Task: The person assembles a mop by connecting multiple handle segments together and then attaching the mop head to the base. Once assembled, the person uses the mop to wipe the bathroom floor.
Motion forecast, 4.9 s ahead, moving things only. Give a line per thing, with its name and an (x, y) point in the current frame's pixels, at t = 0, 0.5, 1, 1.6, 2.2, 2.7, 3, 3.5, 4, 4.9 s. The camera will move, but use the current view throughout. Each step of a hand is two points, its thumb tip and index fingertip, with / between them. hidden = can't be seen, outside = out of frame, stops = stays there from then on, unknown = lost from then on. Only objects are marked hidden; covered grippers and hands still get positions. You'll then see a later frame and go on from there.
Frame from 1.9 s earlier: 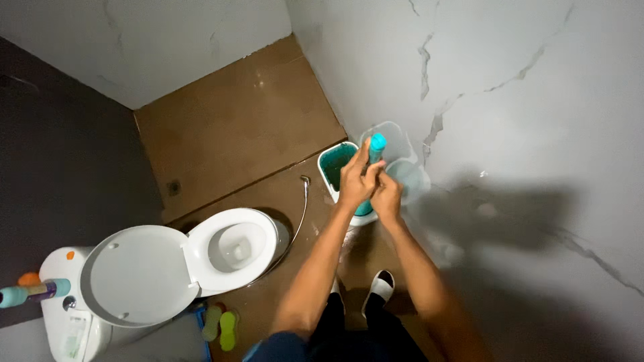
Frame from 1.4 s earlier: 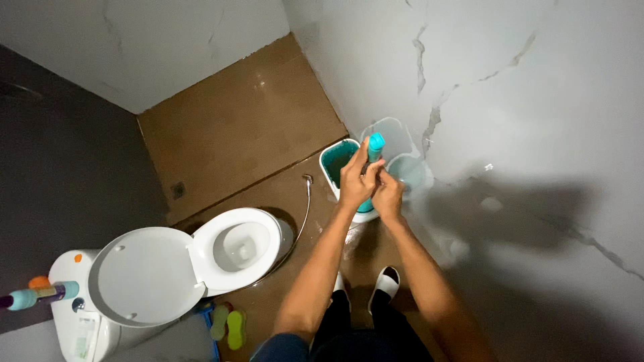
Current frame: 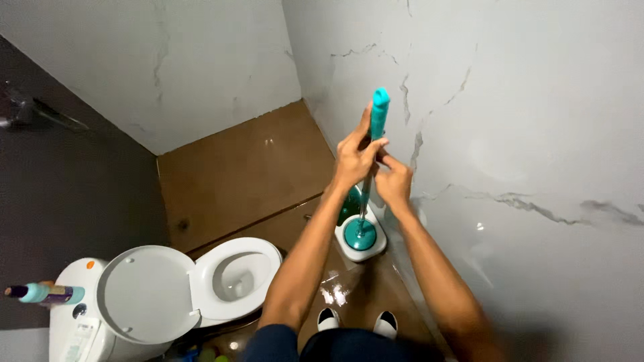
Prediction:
teal spin mop with metal pole: (368, 181) (376, 177) (376, 184) (375, 183) (366, 175) (358, 172) (357, 172) (357, 178) (358, 189) (369, 208)
left hand: (383, 140)/(368, 104) (402, 124)/(379, 76) (402, 131)/(380, 84) (397, 131)/(377, 88) (383, 121)/(365, 84) (371, 123)/(351, 90) (372, 128)/(353, 98) (366, 151)/(352, 129) (362, 169)/(354, 152) (369, 199)/(359, 180)
right hand: (374, 161)/(377, 148) (380, 151)/(386, 131) (380, 156)/(386, 135) (378, 156)/(384, 139) (370, 152)/(373, 141) (361, 152)/(365, 149) (362, 155)/(365, 143) (358, 170)/(359, 161) (356, 188)/(361, 188) (371, 205)/(370, 203)

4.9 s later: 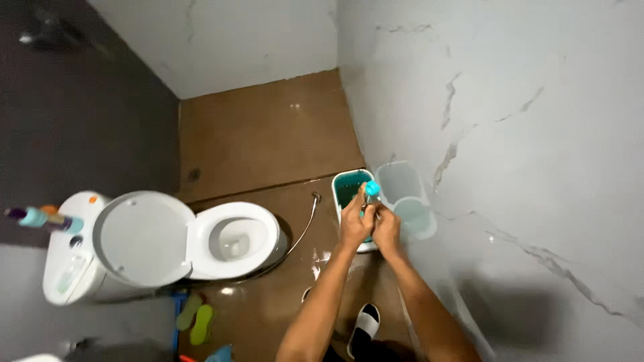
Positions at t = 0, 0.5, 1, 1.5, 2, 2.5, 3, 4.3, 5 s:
teal spin mop with metal pole: (368, 212) (374, 224) (373, 219) (360, 237) (289, 268) (224, 304) (176, 309) (105, 224) (92, 199)
left hand: (370, 205)/(364, 182) (372, 220)/(363, 196) (372, 173)/(355, 135) (374, 158)/(324, 109) (286, 210)/(255, 177) (236, 281)/(211, 242) (176, 269)/(142, 237) (63, 188)/(22, 186) (57, 165)/outside
right hand: (371, 209)/(371, 206) (376, 223)/(372, 214) (374, 186)/(378, 165) (364, 186)/(360, 157) (302, 232)/(290, 207) (256, 287)/(248, 278) (197, 285)/(186, 271) (119, 223)/(105, 217) (116, 202)/(93, 203)

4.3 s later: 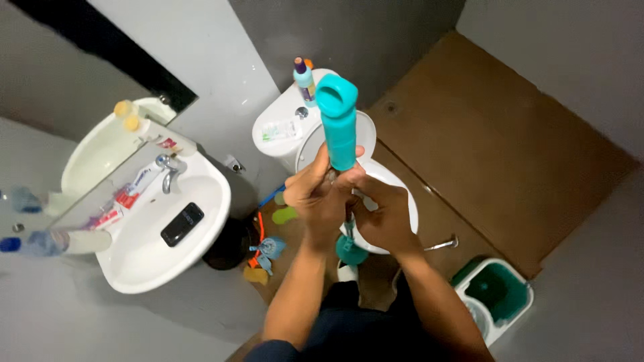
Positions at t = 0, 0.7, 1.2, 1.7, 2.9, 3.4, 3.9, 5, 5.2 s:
teal spin mop with metal pole: (348, 206) (358, 170) (355, 174) (388, 213) outside outside outside outside outside
left hand: (362, 166)/(344, 138) (372, 130)/(344, 100) (376, 139)/(353, 102) (420, 187)/(406, 149) outside outside outside outside outside
right hand: (349, 196)/(347, 184) (360, 170)/(349, 156) (358, 175)/(353, 161) (393, 210)/(395, 194) outside outside outside outside outside

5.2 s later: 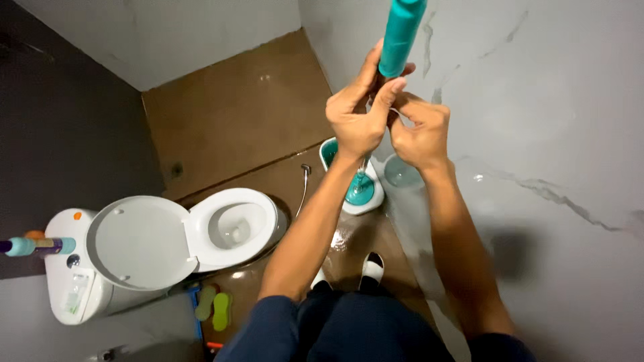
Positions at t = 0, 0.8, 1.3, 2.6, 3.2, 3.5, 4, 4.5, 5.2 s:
teal spin mop with metal pole: (373, 131) (378, 128) (374, 133) (368, 160) (365, 161) (366, 160) (365, 145) (385, 126) (379, 141)
left hand: (400, 81)/(383, 49) (406, 75)/(390, 44) (401, 83)/(386, 50) (374, 146)/(367, 129) (371, 150)/(363, 135) (372, 150)/(363, 133) (377, 125)/(365, 110) (407, 75)/(397, 33) (398, 94)/(386, 54)
right hand: (389, 106)/(384, 95) (398, 105)/(393, 89) (392, 109)/(386, 92) (375, 153)/(372, 152) (369, 155)/(365, 152) (369, 155)/(365, 151) (372, 136)/(369, 131) (397, 92)/(398, 78) (387, 108)/(392, 95)

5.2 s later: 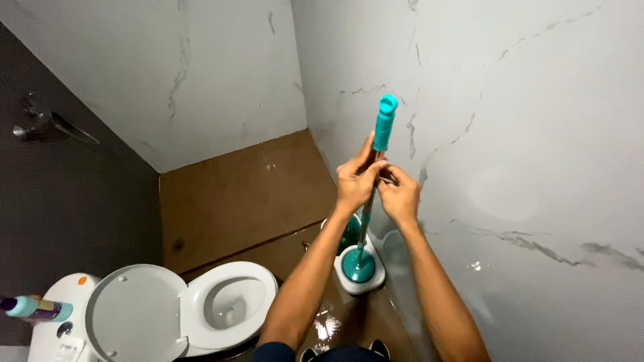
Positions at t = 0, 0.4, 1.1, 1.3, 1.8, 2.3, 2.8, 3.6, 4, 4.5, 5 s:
teal spin mop with metal pole: (370, 199) (369, 203) (365, 205) (363, 207) (367, 224) (366, 226) (365, 228) (370, 213) (373, 208) stops
left hand: (383, 162)/(372, 133) (383, 164)/(370, 136) (375, 180)/(365, 158) (370, 189)/(360, 168) (370, 214)/(364, 201) (368, 217)/(362, 204) (369, 218)/(362, 205) (378, 179)/(365, 154) (387, 170)/(373, 142) (390, 165)/(377, 137) (386, 169)/(374, 142)
right hand: (376, 174)/(380, 164) (377, 178)/(380, 169) (372, 193)/(374, 185) (368, 199)/(369, 192) (370, 222)/(370, 216) (368, 224)/(368, 219) (369, 225)/(368, 220) (377, 191)/(376, 182) (381, 180)/(382, 172) (382, 177)/(384, 169) (379, 182)/(382, 172)

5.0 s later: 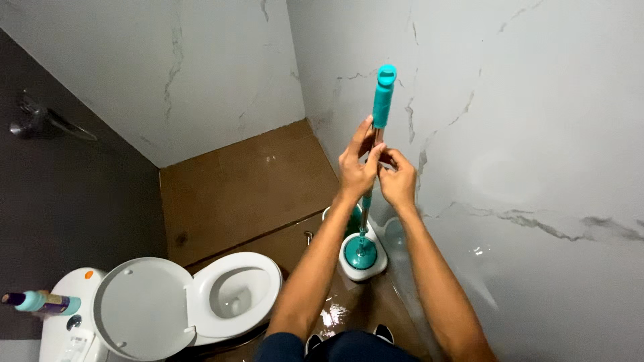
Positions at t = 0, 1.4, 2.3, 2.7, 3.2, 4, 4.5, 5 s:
teal spin mop with metal pole: (369, 186) (365, 196) (367, 212) (367, 213) (361, 215) (371, 191) stops
left hand: (382, 146)/(369, 117) (372, 171)/(361, 150) (369, 204)/(362, 187) (366, 204)/(360, 188) (362, 204)/(354, 187) (384, 158)/(369, 130) (383, 157)/(369, 128) (381, 162)/(369, 135)
right hand: (376, 160)/(378, 150) (367, 179)/(371, 177) (367, 206)/(372, 204) (364, 205)/(369, 204) (358, 204)/(362, 201) (378, 166)/(379, 161) (376, 162)/(379, 160) (375, 166)/(378, 167)

